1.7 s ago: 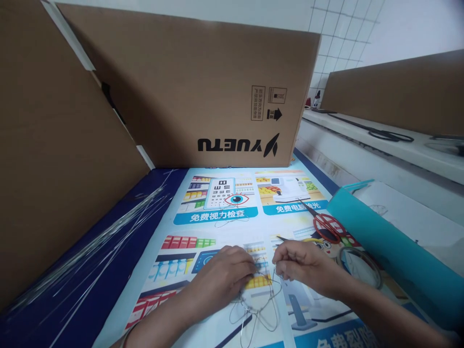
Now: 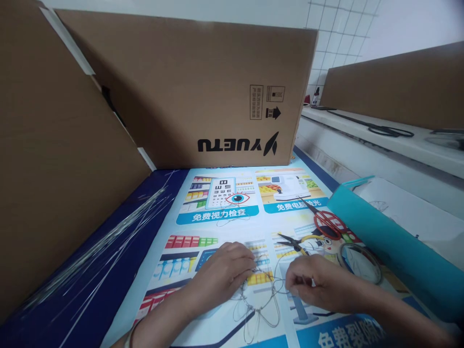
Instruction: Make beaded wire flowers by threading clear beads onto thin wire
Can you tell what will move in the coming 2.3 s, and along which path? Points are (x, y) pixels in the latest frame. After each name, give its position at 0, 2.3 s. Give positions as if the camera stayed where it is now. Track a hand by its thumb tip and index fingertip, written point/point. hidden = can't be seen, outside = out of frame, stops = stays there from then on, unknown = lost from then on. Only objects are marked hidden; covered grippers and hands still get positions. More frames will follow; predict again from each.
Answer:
left hand: (253, 271)/(260, 270) (177, 301)/(190, 303)
right hand: (299, 287)/(294, 295) (288, 274)/(286, 280)

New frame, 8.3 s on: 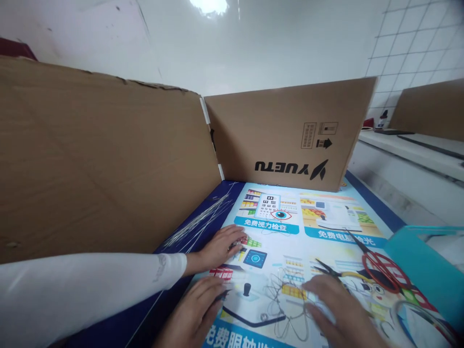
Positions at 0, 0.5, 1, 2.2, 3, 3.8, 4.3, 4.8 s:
pile of clear beads: hidden hidden (229, 240) (225, 245) (222, 245) (217, 245) stops
left hand: (243, 247)/(244, 246) (243, 244)/(250, 239) (223, 269)/(227, 248) (222, 219)/(223, 216) (217, 231)/(224, 226) (215, 231)/(223, 227) (215, 261)/(221, 231) (218, 270)/(220, 229)

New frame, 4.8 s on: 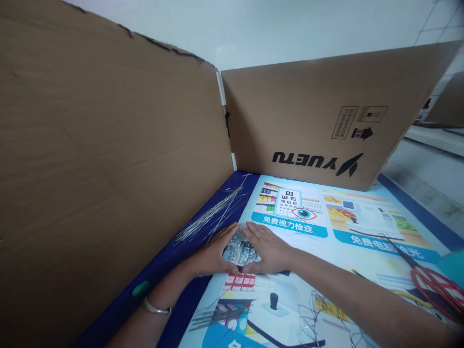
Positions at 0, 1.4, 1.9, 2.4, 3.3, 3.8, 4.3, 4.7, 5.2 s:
pile of clear beads: (241, 251) (233, 248) (234, 246) (242, 248) (255, 252) (255, 252) (241, 242) (241, 244) (241, 247)
right hand: (246, 275)/(244, 229) (226, 217)/(227, 211) unknown

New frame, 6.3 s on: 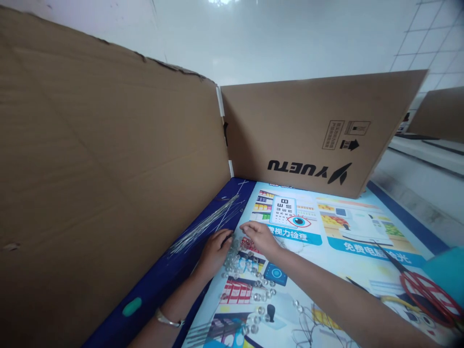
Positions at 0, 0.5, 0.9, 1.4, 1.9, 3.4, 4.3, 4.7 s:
left hand: (230, 238)/(234, 232) (228, 237)/(233, 232) (226, 236)/(230, 230) (217, 235)/(222, 227) (226, 245)/(231, 237) (284, 307)/(302, 312) (278, 300)/(288, 308) (269, 299)/(279, 312)
right hand: (241, 231)/(240, 225) (254, 225)/(252, 220) unknown

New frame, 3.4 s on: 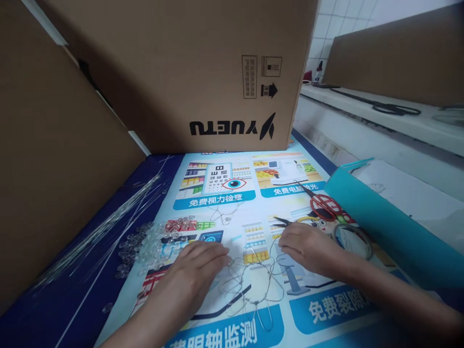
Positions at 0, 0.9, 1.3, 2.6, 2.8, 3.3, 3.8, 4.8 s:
yellow-handled pliers: (289, 224) (289, 224) (289, 224) (294, 225) (295, 222) (300, 217) (304, 245) (299, 252)
left hand: (215, 267)/(234, 262) (211, 263)/(223, 264) (200, 267)/(214, 272) (207, 267)/(216, 268) (214, 268)/(223, 269) (247, 261)/(246, 268) (241, 261)/(245, 265) (241, 258)/(244, 266)
right hand: (283, 246)/(280, 248) (292, 254)/(296, 261) (301, 246)/(305, 252) (302, 237)/(297, 227) (301, 230)/(298, 227) (301, 221)/(299, 219) (303, 250)/(307, 243) (300, 255)/(307, 252)

